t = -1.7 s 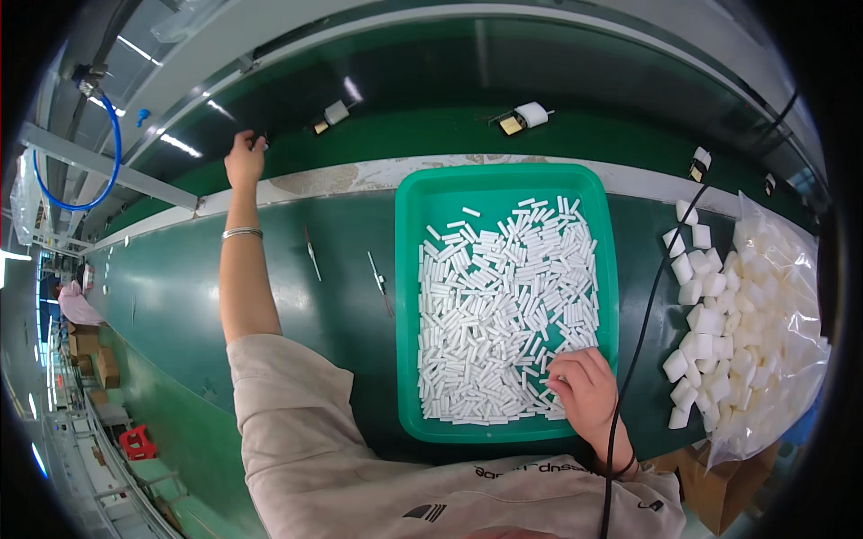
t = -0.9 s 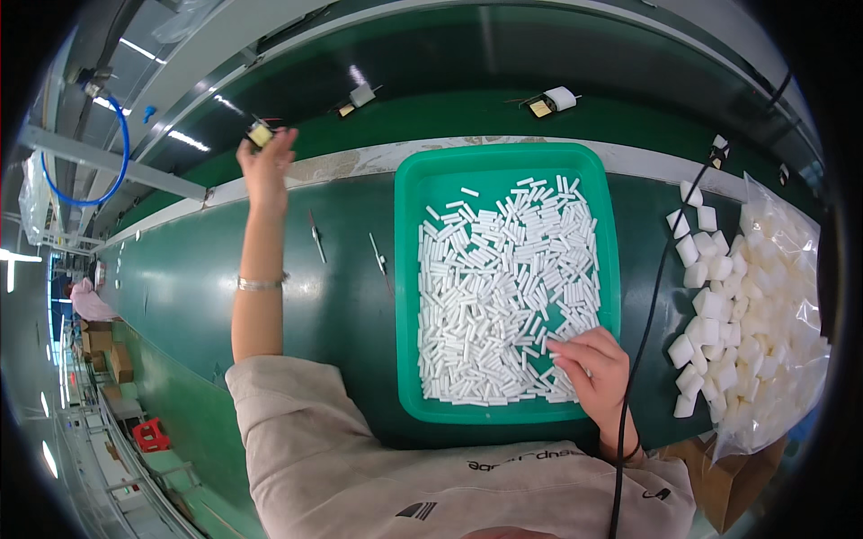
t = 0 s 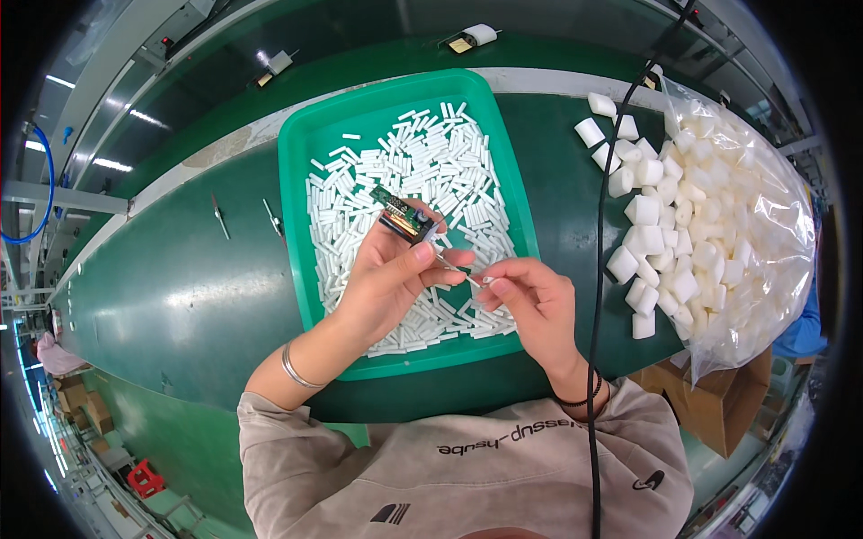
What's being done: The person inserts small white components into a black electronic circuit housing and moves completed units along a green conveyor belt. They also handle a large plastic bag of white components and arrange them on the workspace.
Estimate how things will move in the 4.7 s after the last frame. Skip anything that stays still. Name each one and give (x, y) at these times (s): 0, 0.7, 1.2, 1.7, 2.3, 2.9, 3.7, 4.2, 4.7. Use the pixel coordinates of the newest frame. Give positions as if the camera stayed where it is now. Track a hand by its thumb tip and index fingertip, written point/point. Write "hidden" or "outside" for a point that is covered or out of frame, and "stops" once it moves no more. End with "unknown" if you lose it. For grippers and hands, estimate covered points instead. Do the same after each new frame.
black circuit board housing: (403, 216) (432, 280) (443, 273) (422, 249) (424, 246) (423, 277) (437, 286) (218, 124) (235, 117)
white foam cylinder: hidden hidden hidden (611, 268) (559, 258) (496, 284) (492, 291) (230, 105) (235, 99)
small white tube: (483, 283) (511, 284) (488, 292) (476, 269) (490, 267) (476, 283) hidden hidden hidden
left hand: (427, 246)/(428, 213) (473, 308)/(462, 267) (479, 316)/(468, 265) (461, 278)/(453, 243) (456, 276)/(447, 240) (461, 309)/(448, 261) (475, 317)/(476, 275) (220, 115)/(212, 117) (205, 120)/(187, 129)
right hand: (496, 281)/(487, 273) (503, 284)/(506, 274) (498, 302)/(509, 279) (612, 284)/(614, 258) (552, 267)/(569, 248) (486, 301)/(514, 245) (491, 311)/(518, 295) (481, 444)/(461, 424) (481, 462)/(485, 443)

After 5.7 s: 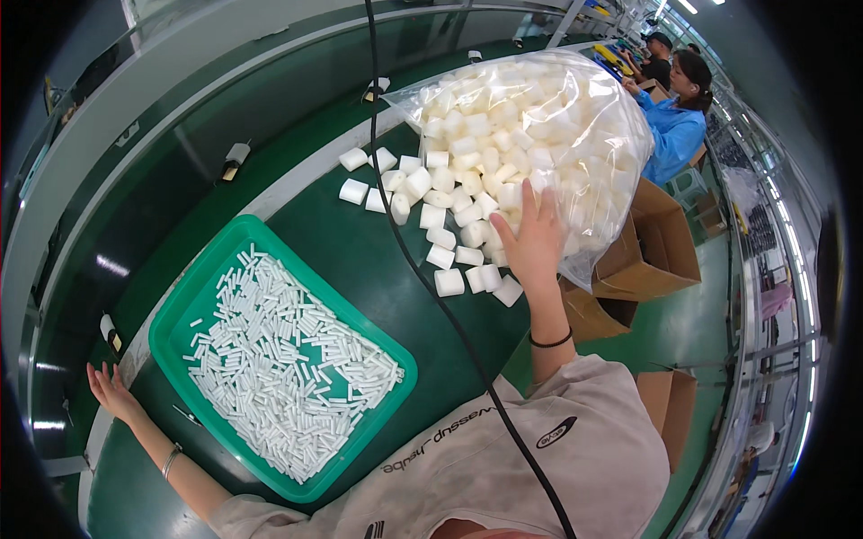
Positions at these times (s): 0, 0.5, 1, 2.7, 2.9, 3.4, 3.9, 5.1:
black circuit board housing: hidden hidden hidden (76, 367) (76, 367) (76, 367) (72, 325) (201, 386)
pile of white foam cylinders: (452, 216) (439, 228) (422, 244) (399, 252) (376, 247) stops
left hand: (95, 373)/(91, 365) (98, 373)/(94, 363) (98, 371)/(94, 362) (106, 366)/(102, 356) (108, 362)/(105, 353) (101, 358)/(90, 357) (85, 333)/(76, 328) (267, 381)/(244, 352)
right hand: (497, 218)/(528, 185) (465, 236)/(480, 200) (446, 258)/(468, 213) (483, 308)/(479, 280) (446, 345)/(431, 318) (336, 393)/(311, 372) (341, 396)/(328, 393) (328, 353)/(317, 351)

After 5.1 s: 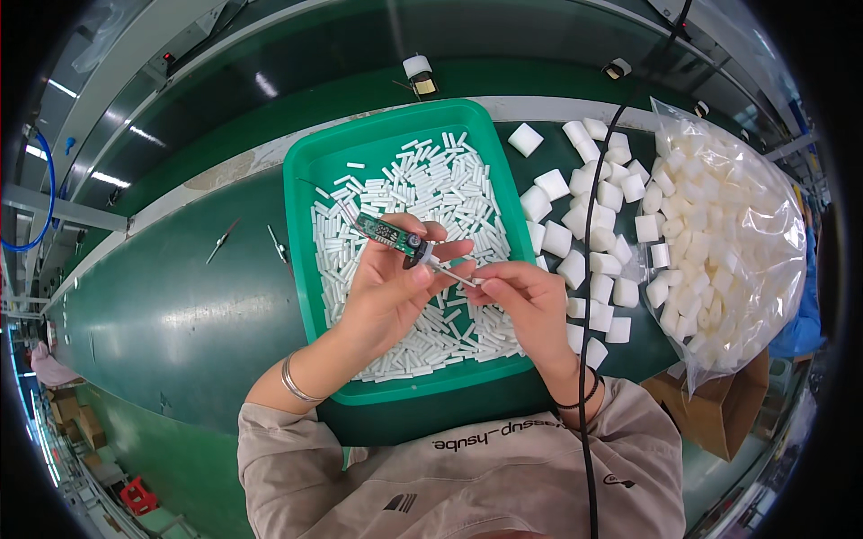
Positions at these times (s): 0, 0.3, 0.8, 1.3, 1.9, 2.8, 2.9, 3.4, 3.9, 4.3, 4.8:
black circuit board housing: (395, 239) (393, 237) (393, 231) (424, 286) (443, 288) (419, 269) (417, 267) (435, 278) (439, 296) (434, 282) (256, 120)
white foam cylinder: hidden hidden hidden hidden hidden (541, 255) (511, 271) (502, 285) (497, 304) (486, 293) (277, 106)
small white tube: (477, 283) (472, 288) (469, 294) (489, 281) (480, 299) (475, 263) (474, 261) (485, 281) hidden hidden hidden
left hand: (427, 273)/(418, 227) (423, 275)/(415, 226) (418, 269)/(412, 224) (461, 309)/(458, 271) (468, 325)/(455, 284) (450, 288)/(447, 253) (447, 289)/(441, 251) (460, 306)/(450, 266) (467, 324)/(468, 286) (460, 312)/(470, 272) (265, 115)/(234, 129)
right hand: (487, 284)/(477, 275) (482, 288)/(471, 279) (482, 294)/(466, 286) (498, 283)/(494, 268) (496, 313)/(500, 298) (533, 271)/(542, 237) (511, 287)/(520, 249) (496, 302)/(511, 268) (486, 325)/(519, 303) (496, 310)/(501, 272) (452, 318)/(455, 291)

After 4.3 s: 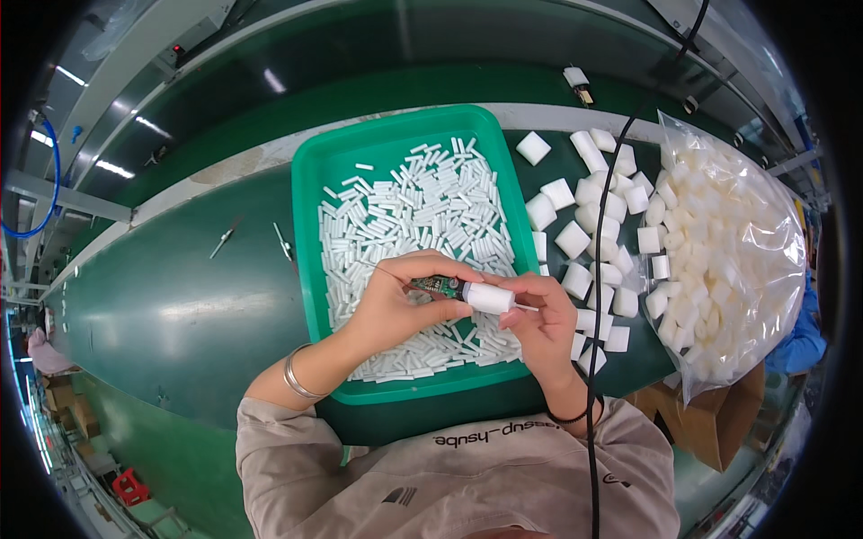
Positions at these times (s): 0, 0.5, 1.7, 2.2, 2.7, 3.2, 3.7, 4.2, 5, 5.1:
black circuit board housing: (438, 286) (265, 115) (311, 105) stops
black circuit board housing: (159, 154) (159, 154) (159, 154) (159, 154) (159, 154) (159, 154) (206, 107) (428, 238) (449, 306) (449, 313)
white foam cylinder: (489, 298) (285, 101) (332, 99) stops
small white tube: hidden hidden hidden hidden hidden hidden hidden (511, 300) (496, 312) (495, 317)
left hand: (463, 317)/(475, 277) (273, 109)/(240, 122) (248, 387)/(220, 383) (252, 388)/(231, 383) (238, 325)/(226, 315) (205, 127)/(196, 103) (222, 121)/(215, 104) (420, 255)/(425, 219) (475, 339)/(475, 290) (476, 341)/(478, 296)
right hand: (499, 316)/(505, 278) (454, 321)/(458, 295) (449, 338)/(430, 285) (468, 313)/(464, 297) (490, 307)/(496, 316) (488, 341)/(489, 327) (487, 334)/(483, 309) (507, 309)/(505, 294) (499, 323)/(509, 308) (499, 327)/(507, 310)

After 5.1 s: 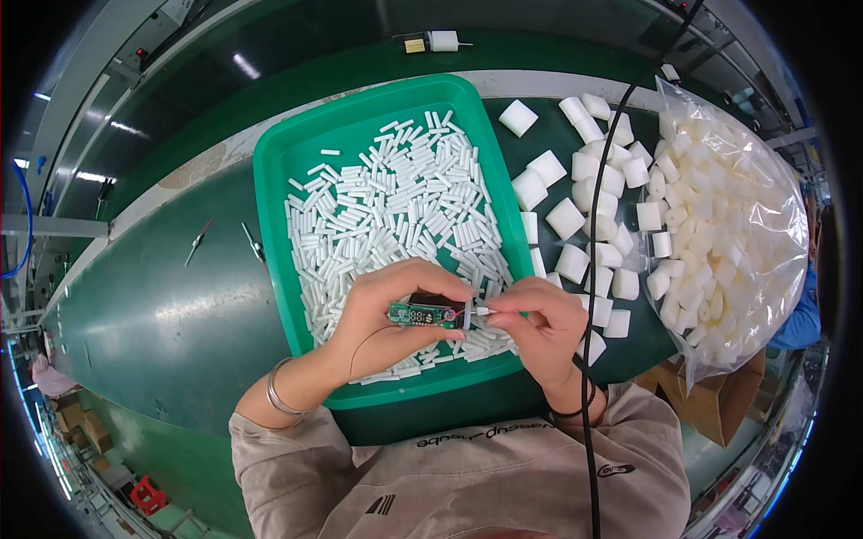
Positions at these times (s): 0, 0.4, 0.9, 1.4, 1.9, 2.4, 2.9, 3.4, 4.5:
black circuit board housing: (429, 313) (429, 300) (402, 272) (394, 274) (395, 270) (382, 269) (395, 281) (407, 289) (371, 209)
white foam cylinder: hidden hidden hidden hidden (528, 209) (483, 263) (479, 284) (475, 293) (425, 203)
small white tube: (481, 311) (476, 309) (464, 272) (454, 257) (455, 257) (446, 266) (461, 277) hidden hidden
left hand: (462, 339)/(461, 290) (458, 333)/(458, 285) (437, 297)/(435, 255) (431, 293)/(421, 252) (429, 291)/(422, 251) (415, 296)/(407, 249) (428, 312)/(419, 262) (442, 314)/(428, 258) (380, 213)/(365, 167)
right hand: (486, 321)/(494, 303) (486, 320)/(496, 295) (537, 235)/(547, 213) (542, 238)/(543, 204) (532, 232)/(536, 203) (493, 277)/(498, 230) (477, 304)/(494, 255) (468, 315)/(499, 267) (469, 306)/(502, 230)

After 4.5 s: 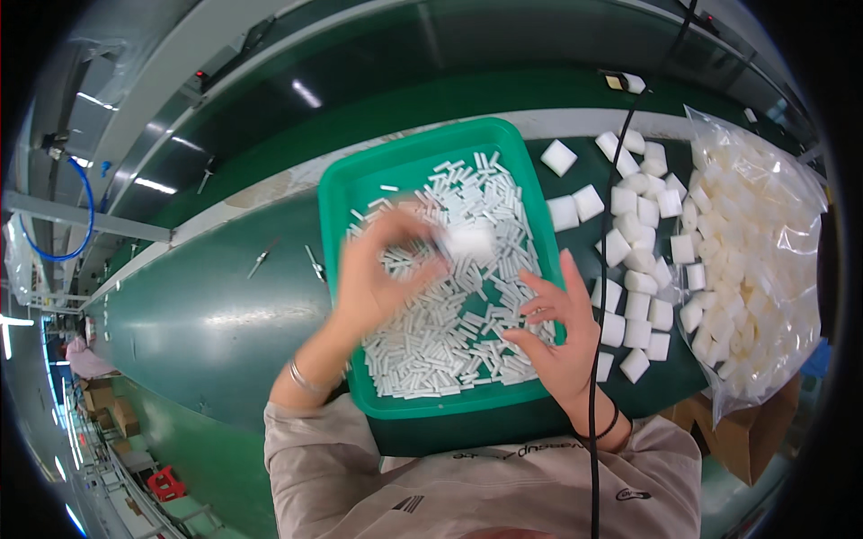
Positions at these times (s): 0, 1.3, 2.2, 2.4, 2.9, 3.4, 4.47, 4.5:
black circuit board housing: (422, 245) (359, 113) stops
black circuit board housing: (210, 167) (216, 131) (438, 276) (427, 273) (473, 310) (482, 313) (455, 302) (454, 303)
white foam cylinder: (469, 241) (369, 95) stops
left hand: (431, 247)/(418, 206) (224, 138)/(221, 133) (438, 285)/(429, 260) (427, 281)/(421, 258) (475, 323)/(476, 300) (485, 320)/(489, 297) (483, 328)/(475, 287) (483, 329)/(475, 287)
right hand: (506, 334)/(539, 266) (477, 347)/(491, 336) (511, 338)/(514, 317) (516, 333)/(519, 312) (512, 344)/(520, 325) (514, 346)/(524, 334) (581, 296)/(600, 271) (574, 301)/(594, 272)

